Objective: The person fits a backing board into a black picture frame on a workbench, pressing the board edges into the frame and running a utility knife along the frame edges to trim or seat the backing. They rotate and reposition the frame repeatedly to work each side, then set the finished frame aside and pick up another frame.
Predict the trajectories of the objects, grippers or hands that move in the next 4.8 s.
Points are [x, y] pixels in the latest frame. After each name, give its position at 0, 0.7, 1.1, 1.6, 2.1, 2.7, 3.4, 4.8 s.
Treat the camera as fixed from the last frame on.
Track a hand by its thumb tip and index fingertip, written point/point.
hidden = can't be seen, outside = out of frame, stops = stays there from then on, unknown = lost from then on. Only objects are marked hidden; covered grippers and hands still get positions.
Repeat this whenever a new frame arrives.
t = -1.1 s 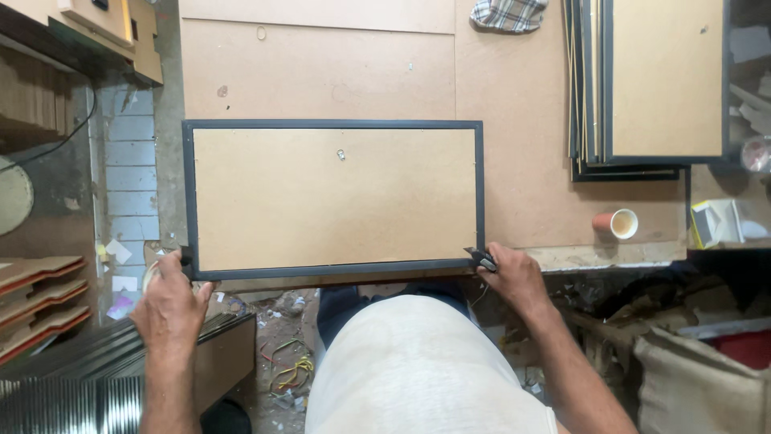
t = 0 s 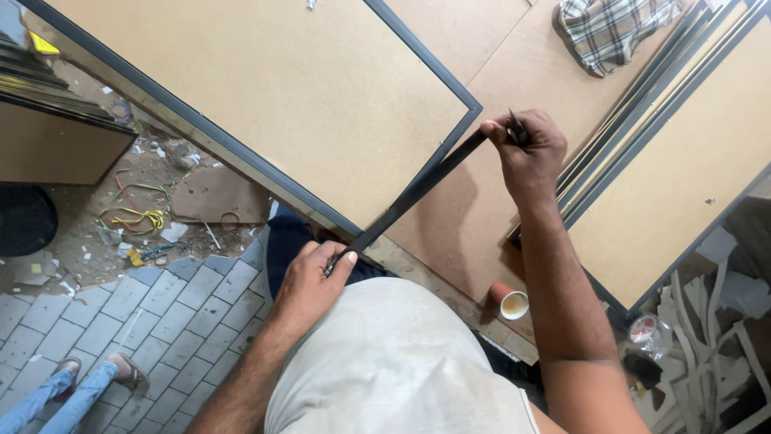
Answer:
roll of black tape: [330, 264] [339, 255] [339, 250] [340, 245] [337, 246] [245, 226] [85, 41] outside
black utility knife: [518, 129] [494, 106] [425, 192] [374, 242] [386, 227] [327, 246] [367, 262] [283, 213]
left hand: [354, 254]/[348, 246] [361, 244]/[357, 248] [362, 239]/[356, 244] [359, 237]/[354, 243] [352, 244]/[347, 251] [266, 239]/[277, 224] [115, 73]/[107, 66] outside
right hand: [478, 122]/[491, 122] [463, 103]/[484, 98] [397, 188]/[407, 189] [371, 255]/[386, 248] [359, 234]/[386, 238] [298, 234]/[302, 242] [362, 237]/[367, 247] [290, 200]/[342, 207]

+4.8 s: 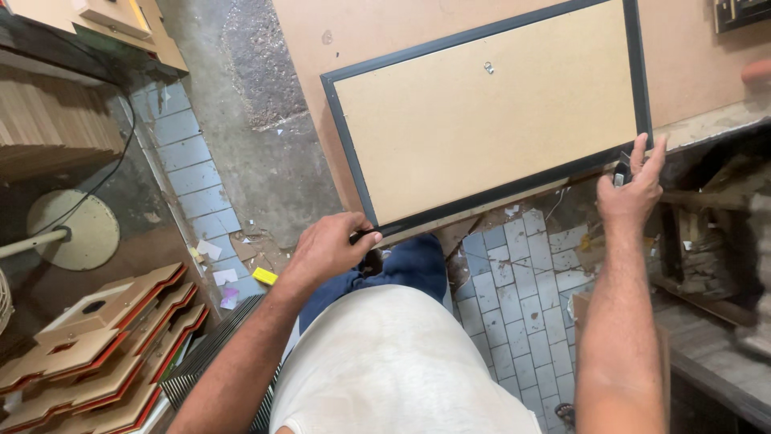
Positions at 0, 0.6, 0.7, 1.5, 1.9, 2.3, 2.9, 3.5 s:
roll of black tape: [358, 236] [356, 232] [356, 231] [352, 234] [349, 234] [366, 238] [468, 163] [362, 63]
black utility knife: [622, 171] [618, 172] [615, 173] [400, 249] [388, 263] [405, 216] [520, 153] outside
left hand: [378, 237]/[367, 235] [374, 233]/[362, 237] [375, 233]/[362, 238] [373, 232]/[364, 232] [371, 232]/[363, 231] [375, 238]/[370, 234] [495, 162]/[487, 154] [387, 68]/[370, 69]
right hand: [610, 162]/[672, 122] [607, 169]/[665, 118] [604, 170]/[669, 119] [391, 252]/[398, 248] [383, 265]/[399, 269] [381, 227]/[410, 211] [493, 154]/[497, 156] outside

